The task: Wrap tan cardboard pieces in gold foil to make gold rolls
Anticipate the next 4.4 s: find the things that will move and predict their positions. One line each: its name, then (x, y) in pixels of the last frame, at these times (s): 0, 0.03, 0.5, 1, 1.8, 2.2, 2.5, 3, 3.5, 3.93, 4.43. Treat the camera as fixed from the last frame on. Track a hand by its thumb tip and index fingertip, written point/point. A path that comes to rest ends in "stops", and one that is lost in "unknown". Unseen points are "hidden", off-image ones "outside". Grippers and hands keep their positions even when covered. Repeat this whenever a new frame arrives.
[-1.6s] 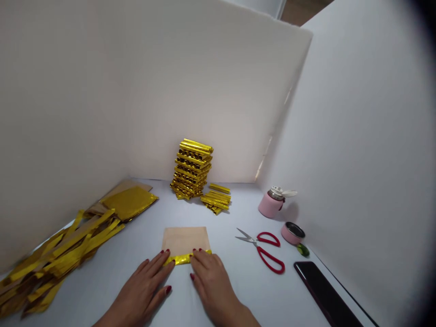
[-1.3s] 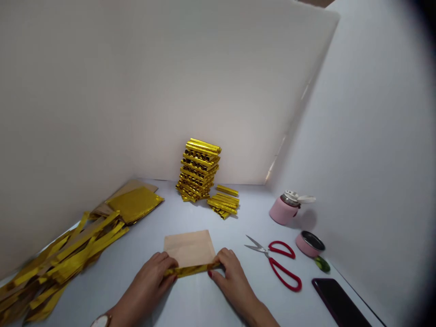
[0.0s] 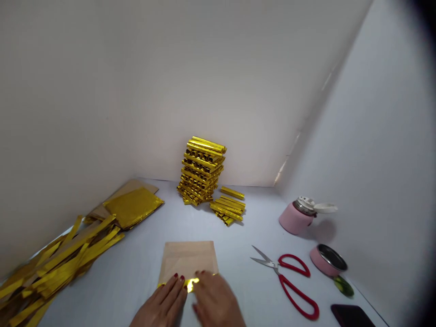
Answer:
gold foil sheet with tan backing: (189, 267) (189, 267) (190, 268) (179, 289) (198, 295) (200, 297) (199, 300) (201, 297) (199, 292) stops
left hand: (180, 315)/(194, 288) (181, 317)/(194, 288) (166, 324)/(179, 294) outside/(212, 321) (185, 296)/(188, 276) (181, 307)/(187, 277) (182, 305)/(187, 280) outside/(196, 304) (182, 315)/(190, 321) (179, 309)/(179, 316) unknown
right hand: (197, 297)/(191, 281) (194, 305)/(188, 286) (219, 303)/(205, 290) (200, 273)/(189, 258) (210, 286)/(202, 271) (224, 289)/(213, 272) (221, 289)/(212, 270) outside/(212, 289) (224, 308)/(217, 311) (223, 294)/(225, 305) (226, 292)/(228, 302)

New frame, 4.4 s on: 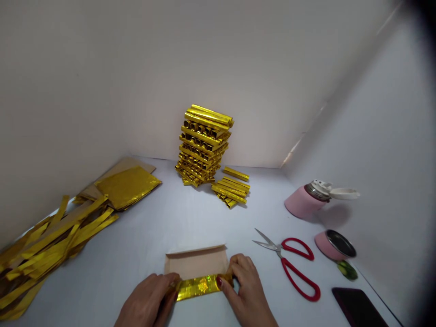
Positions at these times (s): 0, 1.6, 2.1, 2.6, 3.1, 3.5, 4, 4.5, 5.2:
gold foil sheet with tan backing: (197, 272) (183, 279) (179, 276) (170, 267) stops
right hand: (225, 275)/(227, 284) (197, 317)/(187, 312) (211, 263)/(199, 252) (199, 290)/(192, 278) (205, 268)/(206, 279) (205, 266)/(204, 276) (204, 264)/(204, 275) (195, 292)/(187, 277) (188, 303)/(184, 283)

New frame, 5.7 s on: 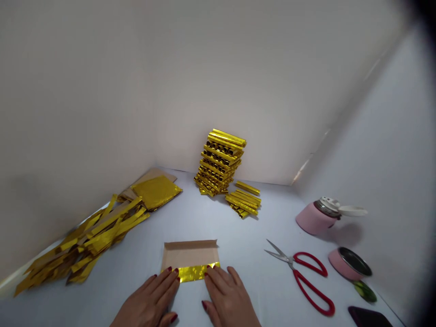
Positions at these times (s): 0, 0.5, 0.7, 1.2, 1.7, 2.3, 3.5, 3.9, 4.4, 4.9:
gold foil sheet with tan backing: (191, 262) (191, 262) (190, 261) (194, 263) (192, 262) (192, 262) (193, 263) (194, 262) (197, 270) (196, 266)
left hand: (176, 311)/(186, 280) (165, 305)/(174, 281) (158, 278)/(158, 274) (184, 257)/(193, 243) (189, 266)/(195, 253) (177, 271)/(186, 248) (185, 269)/(193, 245) (198, 281)/(203, 252) (196, 271)/(206, 272) (200, 304)/(203, 291)
right hand: (199, 301)/(197, 277) (218, 291)/(212, 279) (214, 290)/(210, 279) (213, 293)/(208, 278) (200, 285)/(198, 261) (199, 289)/(202, 250) (203, 289)/(201, 256) (208, 294)/(205, 261) (222, 296)/(211, 289) (222, 290)/(215, 294)

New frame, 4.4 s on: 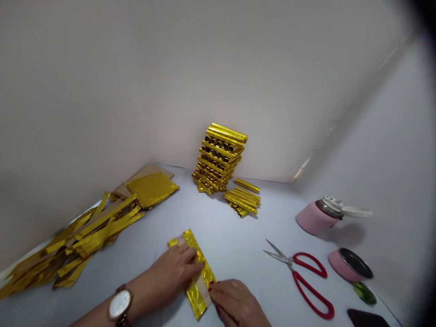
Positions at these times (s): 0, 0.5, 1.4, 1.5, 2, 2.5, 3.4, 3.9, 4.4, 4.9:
gold foil sheet with tan backing: (193, 272) (192, 268) (197, 263) (197, 263) (198, 263) (199, 263) (178, 268) (191, 277) (207, 288) (207, 289)
left hand: (192, 273)/(203, 275) (196, 308)/(199, 294) (187, 300)/(195, 306) (190, 302)/(195, 310) (188, 299)/(192, 304) (186, 314)/(195, 299) outside/(210, 296) (189, 286)/(191, 283) (199, 280)/(209, 262) (203, 317)/(210, 265)
right hand: (218, 301)/(208, 294) (219, 294)/(211, 298) (216, 288)/(210, 296) (216, 288)/(210, 297) (219, 288)/(210, 292) (217, 290)/(207, 291) (211, 279)/(200, 263) (210, 266)/(200, 255) (215, 261)/(206, 252) (219, 290)/(213, 260)

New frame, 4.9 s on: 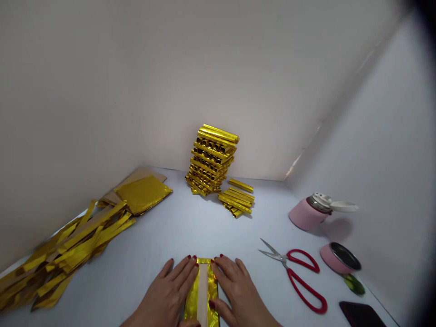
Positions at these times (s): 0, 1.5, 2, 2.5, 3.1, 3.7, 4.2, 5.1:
gold foil sheet with tan backing: (202, 294) (203, 276) (204, 272) stops
left hand: (198, 324)/(205, 269) (197, 311)/(199, 312) (193, 299)/(201, 305) (192, 300)/(199, 306) outside/(205, 301) outside/(200, 307) outside/(202, 305) (175, 292)/(191, 289)
right hand: (214, 294)/(208, 264) (218, 314)/(212, 311) (224, 304)/(214, 307) (223, 299)/(217, 302) (222, 294)/(215, 302) (219, 324)/(208, 321) (224, 322)/(212, 317) (241, 267)/(231, 255)

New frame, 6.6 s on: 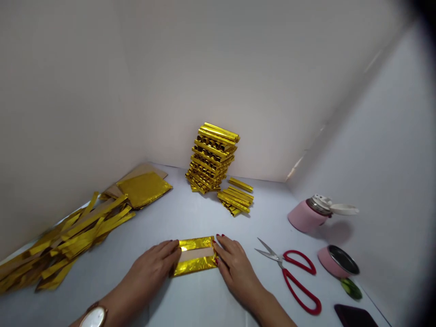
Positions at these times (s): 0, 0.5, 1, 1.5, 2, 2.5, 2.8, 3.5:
left hand: (169, 263)/(184, 258) (172, 272)/(180, 277) (166, 277)/(179, 277) (168, 272)/(180, 273) (172, 266)/(179, 273) (174, 264)/(179, 270) (174, 262)/(175, 269) (176, 279)/(195, 264)
right hand: (221, 257)/(212, 242) (220, 258)/(213, 259) (218, 263)/(212, 262) (219, 256)/(214, 262) (219, 253)/(217, 261) (219, 252)/(219, 260) (218, 250)/(218, 258) (217, 250)/(218, 254)

